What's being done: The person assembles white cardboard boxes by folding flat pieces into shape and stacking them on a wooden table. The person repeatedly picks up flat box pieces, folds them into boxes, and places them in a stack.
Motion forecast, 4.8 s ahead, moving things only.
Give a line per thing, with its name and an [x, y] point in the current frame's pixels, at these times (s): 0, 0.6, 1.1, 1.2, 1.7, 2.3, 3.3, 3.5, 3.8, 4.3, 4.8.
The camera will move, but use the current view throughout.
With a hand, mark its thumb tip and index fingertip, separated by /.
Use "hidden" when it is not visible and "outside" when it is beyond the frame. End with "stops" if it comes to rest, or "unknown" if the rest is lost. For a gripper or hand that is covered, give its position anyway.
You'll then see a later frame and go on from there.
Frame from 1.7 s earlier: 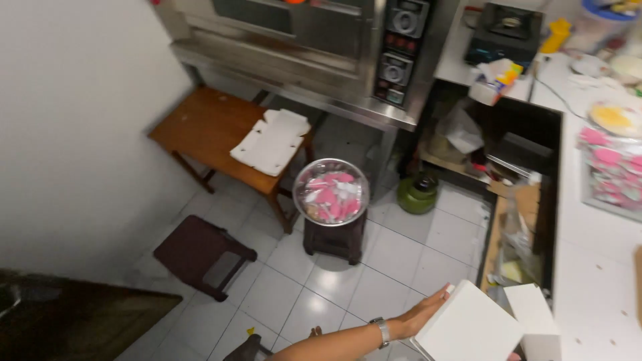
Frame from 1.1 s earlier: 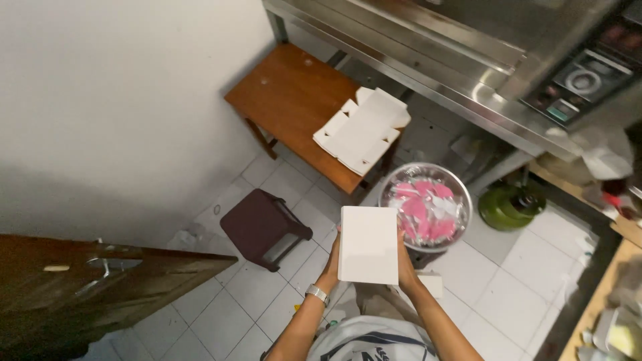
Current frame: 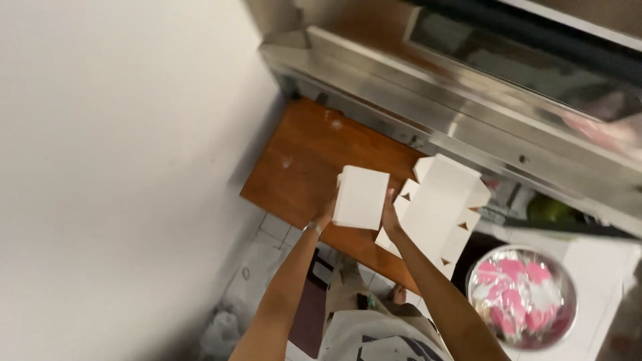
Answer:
white cardboard box: [503, 316] [503, 316] [503, 316] [503, 316] [502, 320] [446, 343] [409, 296] [408, 293] [402, 300] [354, 306] [298, 258]
white cardboard box: [361, 198] [374, 203] stops
wrapped spoon with pink napkin: hidden hidden hidden hidden hidden [451, 305] [445, 296] [456, 332] outside [501, 292] [501, 292]
left hand: [343, 188]/[352, 192] [330, 241]/[325, 238] [411, 336]/[405, 336] [434, 328]/[429, 326] [448, 317]/[449, 315] [437, 323]/[433, 311] [394, 281]/[398, 282] [390, 277]/[397, 277] [385, 282]/[393, 283] [342, 285]/[351, 271] [286, 233]/[290, 224]
right hand: [389, 178]/[374, 187] [502, 332]/[476, 321] [446, 335]/[443, 339] [465, 322]/[463, 329] [481, 310]/[500, 330] outside/[439, 349] [439, 303]/[441, 304] [447, 340]/[447, 340] outside [402, 326]/[424, 309] [354, 258]/[379, 251]

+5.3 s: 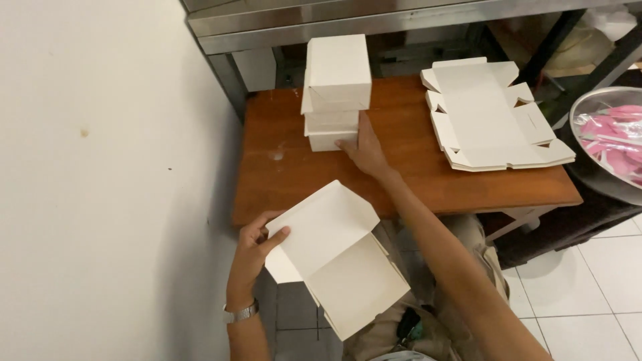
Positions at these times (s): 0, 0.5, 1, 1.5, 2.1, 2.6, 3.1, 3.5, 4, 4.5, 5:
white cardboard box: [336, 259] [366, 216] [399, 161] [400, 171] [391, 164] [399, 156] [398, 148] [398, 127] [391, 145] [398, 161] [500, 114]
white cardboard box: [338, 70] [315, 73] stops
white cardboard box: [333, 119] [320, 109] stops
left hand: [286, 233]/[286, 216] [331, 163]/[328, 150] [349, 137]/[359, 137] [411, 172]/[410, 166] [362, 169]/[357, 181] [373, 146]/[365, 153] [363, 138]/[354, 142] [376, 158]/[361, 159] [358, 194]/[351, 188] [362, 201]/[366, 200] [461, 150]/[455, 150]
right hand: [335, 139]/[359, 104] [432, 206]/[401, 173] [457, 196]/[456, 177] [447, 175]/[454, 170] [429, 170]/[431, 175] [442, 143]/[443, 148] [443, 141]/[445, 140] [426, 170]/[438, 163] [448, 186]/[446, 176] [454, 197]/[447, 191] [577, 143]/[569, 131]

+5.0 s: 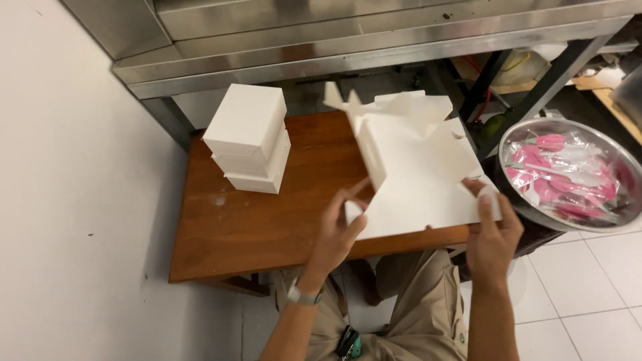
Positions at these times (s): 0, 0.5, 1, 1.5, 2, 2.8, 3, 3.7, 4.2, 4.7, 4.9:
white cardboard box: [416, 168] [423, 152] [422, 143] [415, 146] [419, 151] [426, 153] stops
white cardboard box: [246, 122] [246, 122] [246, 122] [246, 122] [246, 122] [246, 122] [246, 122] [345, 211] [337, 204] [338, 198] [341, 187]
left hand: [372, 215]/[370, 211] [396, 199]/[395, 189] [436, 189]/[440, 169] [414, 176]/[396, 158] [411, 149]/[393, 133] [370, 160]/[371, 146] [307, 167]/[251, 153] [371, 268]/[337, 242] [318, 243]/[320, 229] [335, 236]/[328, 227] [336, 234]/[328, 231]
right hand: [486, 196]/[480, 183] [474, 174]/[481, 165] [450, 170]/[438, 156] [428, 157]/[436, 146] [418, 141]/[432, 129] [451, 156]/[460, 132] [445, 185]/[455, 162] [351, 259]/[354, 217] [341, 242]/[342, 212] [366, 186]/[368, 173] [386, 157]/[381, 157]

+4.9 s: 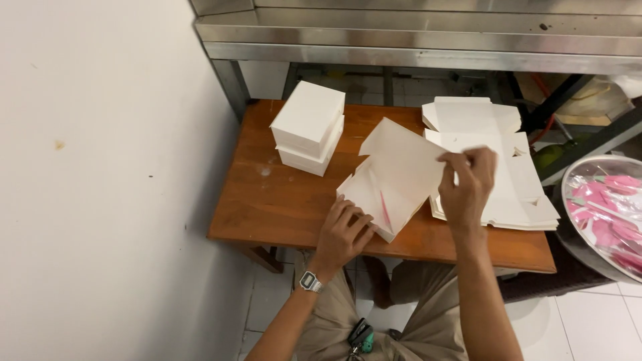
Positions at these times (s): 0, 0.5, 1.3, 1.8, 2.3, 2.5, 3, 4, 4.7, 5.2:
white cardboard box: [389, 180] [374, 174] [375, 183] [367, 186] [357, 195] [361, 199] [380, 184] [370, 206] [370, 206] [484, 168]
wrapped spoon with pink napkin: [382, 204] [385, 196] [528, 201] outside [633, 232] stops
left hand: [378, 225]/[370, 220] [374, 197]/[380, 191] [383, 196]/[373, 197] [356, 180]/[343, 167] [342, 183]/[332, 179] [339, 183]/[334, 192] [351, 175]/[342, 166] [356, 218]/[339, 215] [341, 223]/[335, 198] [412, 178]/[415, 146]
right hand: [448, 158]/[443, 157] [383, 212]/[395, 211] [575, 214]/[604, 210] outside [384, 214]/[398, 205] [396, 205]/[395, 198] [424, 187]/[424, 184] [410, 220]/[412, 226] [416, 227]/[415, 206] [526, 204]/[533, 185]

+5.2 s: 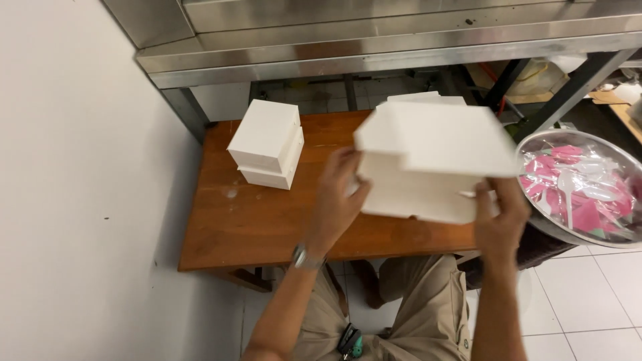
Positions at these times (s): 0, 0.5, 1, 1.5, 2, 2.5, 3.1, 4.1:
white cardboard box: [433, 160] [456, 125] [440, 148] [436, 142] [436, 149] [432, 152] [434, 155] [442, 151]
left hand: [367, 179]/[365, 148] [417, 135]/[407, 120] [409, 185]/[411, 174] [440, 187]/[442, 165] [433, 177]/[424, 163] [423, 145]/[409, 126] [424, 125]/[408, 106] [442, 206]/[429, 165]
right hand: [476, 188]/[480, 170] [526, 144]/[511, 123] [503, 175]/[498, 168] [454, 164]/[447, 150] [448, 161]/[449, 152] [434, 141]/[446, 125] [446, 110]/[447, 104] [443, 172]/[453, 152]

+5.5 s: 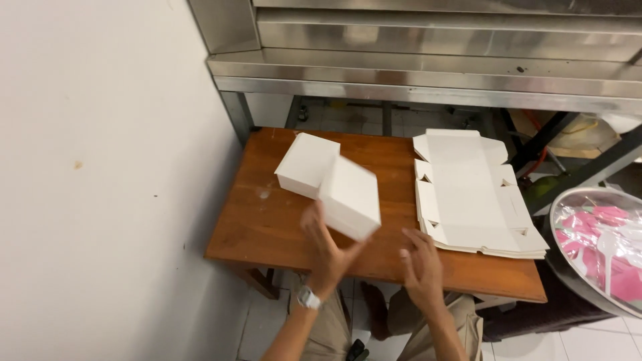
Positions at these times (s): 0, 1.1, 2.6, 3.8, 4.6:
white cardboard box: [350, 197] [376, 219] [365, 229] [384, 222] [385, 207]
wrapped spoon with pink napkin: hidden [370, 237] outside [617, 262] [617, 262]
left hand: [373, 238]/[318, 204] [368, 248]/[361, 246] [356, 251]/[354, 227] [347, 191]/[350, 185] [362, 201]/[347, 184]
right hand: [406, 250]/[406, 230] [421, 200]/[431, 189] outside [425, 205]/[421, 201] [421, 208]/[422, 199]

